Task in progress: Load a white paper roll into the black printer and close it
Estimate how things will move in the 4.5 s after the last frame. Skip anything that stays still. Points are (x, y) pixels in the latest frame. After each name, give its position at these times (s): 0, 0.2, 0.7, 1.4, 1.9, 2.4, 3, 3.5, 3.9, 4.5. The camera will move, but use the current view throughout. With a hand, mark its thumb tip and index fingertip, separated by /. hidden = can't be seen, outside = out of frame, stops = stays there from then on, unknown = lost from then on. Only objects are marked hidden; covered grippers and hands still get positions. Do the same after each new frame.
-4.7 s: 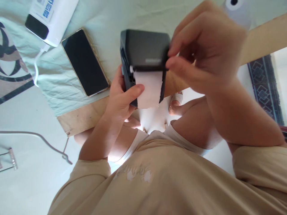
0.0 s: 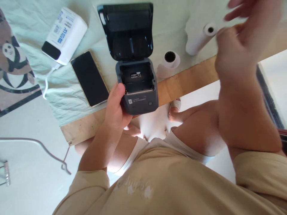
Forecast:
black portable printer: (136, 81) (137, 79) (137, 80) (138, 80) (137, 81) (140, 81) (141, 80) (140, 79) (140, 82) (149, 85)
thick white paper roll with small core: (201, 37) (199, 35) (215, 20) (209, 33) (209, 34) (176, 57) (141, 80) (139, 86) (144, 92) (152, 99)
left hand: (118, 79)/(131, 81) (116, 76)/(133, 78) (122, 80)/(133, 80) (125, 80)/(134, 79) (126, 78)/(134, 79) (129, 79)/(135, 79) (132, 82)/(136, 79) (138, 87)/(136, 84) (143, 94)/(135, 82) (147, 102)/(139, 80)
right hand: (211, 45)/(220, 7) (196, 56)/(200, 16) (209, 29)/(223, 9) (204, 27)/(204, 22) (203, 25)/(204, 18) unknown

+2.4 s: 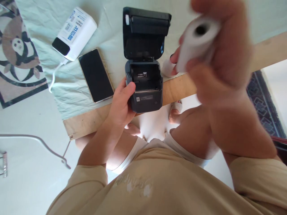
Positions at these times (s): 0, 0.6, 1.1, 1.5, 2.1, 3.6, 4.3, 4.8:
black portable printer: (144, 79) (145, 79) (144, 78) (144, 80) (153, 84) (147, 85) stops
thick white paper roll with small core: (181, 58) (145, 79) (143, 84) (148, 91) (155, 98) (150, 106) stops
left hand: (134, 77)/(139, 78) (137, 80)/(140, 78) (143, 86)/(140, 82) (147, 92)/(140, 81) (150, 100)/(143, 79) (138, 84)/(141, 76) stops

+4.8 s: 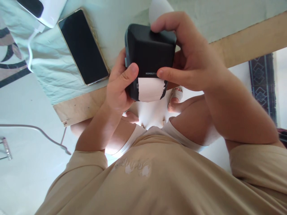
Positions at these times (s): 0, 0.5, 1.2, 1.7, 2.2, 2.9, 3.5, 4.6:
black portable printer: (150, 61) (148, 64) (153, 53) (152, 55) (151, 55) (152, 57) (138, 53) (138, 51)
thin paper roll with wide black core: (160, 9) (160, 9) hidden hidden hidden hidden (166, 19) hidden
thick white paper roll with small core: (151, 90) (150, 88) (155, 65) (153, 69) (177, 43) outside stops
left hand: (135, 55)/(142, 47) (122, 45)/(140, 48) (139, 55)/(145, 50) (143, 57)/(148, 55) (140, 52)/(144, 53) (140, 55)/(144, 53) (119, 59)/(125, 56) (122, 59)/(126, 51)

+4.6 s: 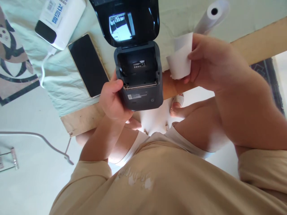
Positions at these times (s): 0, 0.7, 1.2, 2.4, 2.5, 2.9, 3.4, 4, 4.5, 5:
black portable printer: (138, 69) (143, 69) (143, 70) (146, 74) (148, 75) (146, 75) (149, 74) (147, 71) (150, 70) (151, 71)
thin paper roll with wide black core: hidden (176, 60) hidden (170, 57) (157, 62) (151, 68) (152, 68) (150, 79) (153, 83) (154, 86)
left hand: (124, 76)/(128, 69) (126, 75)/(135, 71) (126, 77)/(134, 67) (135, 73)/(137, 65) (134, 73)/(138, 64) (134, 74)/(139, 67) (138, 74)/(141, 66) (144, 73)/(141, 70) (153, 80)/(143, 70) (152, 91)/(143, 68)

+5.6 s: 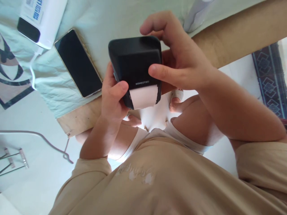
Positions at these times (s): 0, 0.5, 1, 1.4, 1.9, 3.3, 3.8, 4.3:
black portable printer: (135, 70) (136, 74) (139, 73) (140, 74) (138, 74) (143, 71) stops
thin paper roll with wide black core: (144, 97) (143, 100) (145, 98) (145, 97) (143, 99) hidden hidden outside
left hand: (124, 77)/(127, 60) (124, 76)/(130, 61) (107, 58)/(130, 60) (111, 60)/(130, 61) (110, 59)/(127, 60) (132, 69)/(139, 69) (131, 70)/(137, 71) (131, 69)/(138, 68)
right hand: (147, 74)/(138, 44) (143, 85)/(136, 47) (146, 69)/(139, 35) (163, 52)/(152, 41) (143, 89)/(132, 45) unknown

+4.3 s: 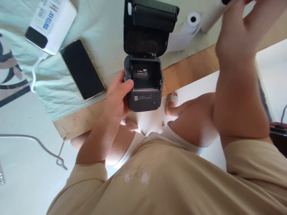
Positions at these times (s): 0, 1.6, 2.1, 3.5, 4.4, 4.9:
thick white paper roll with small core: (187, 29) hidden (173, 44) (151, 66) (140, 83) (142, 85)
left hand: (133, 74)/(139, 74) (132, 73)/(139, 75) (134, 73)/(140, 74) (132, 73)/(139, 74) (136, 77)/(133, 67) (143, 88)/(130, 61)

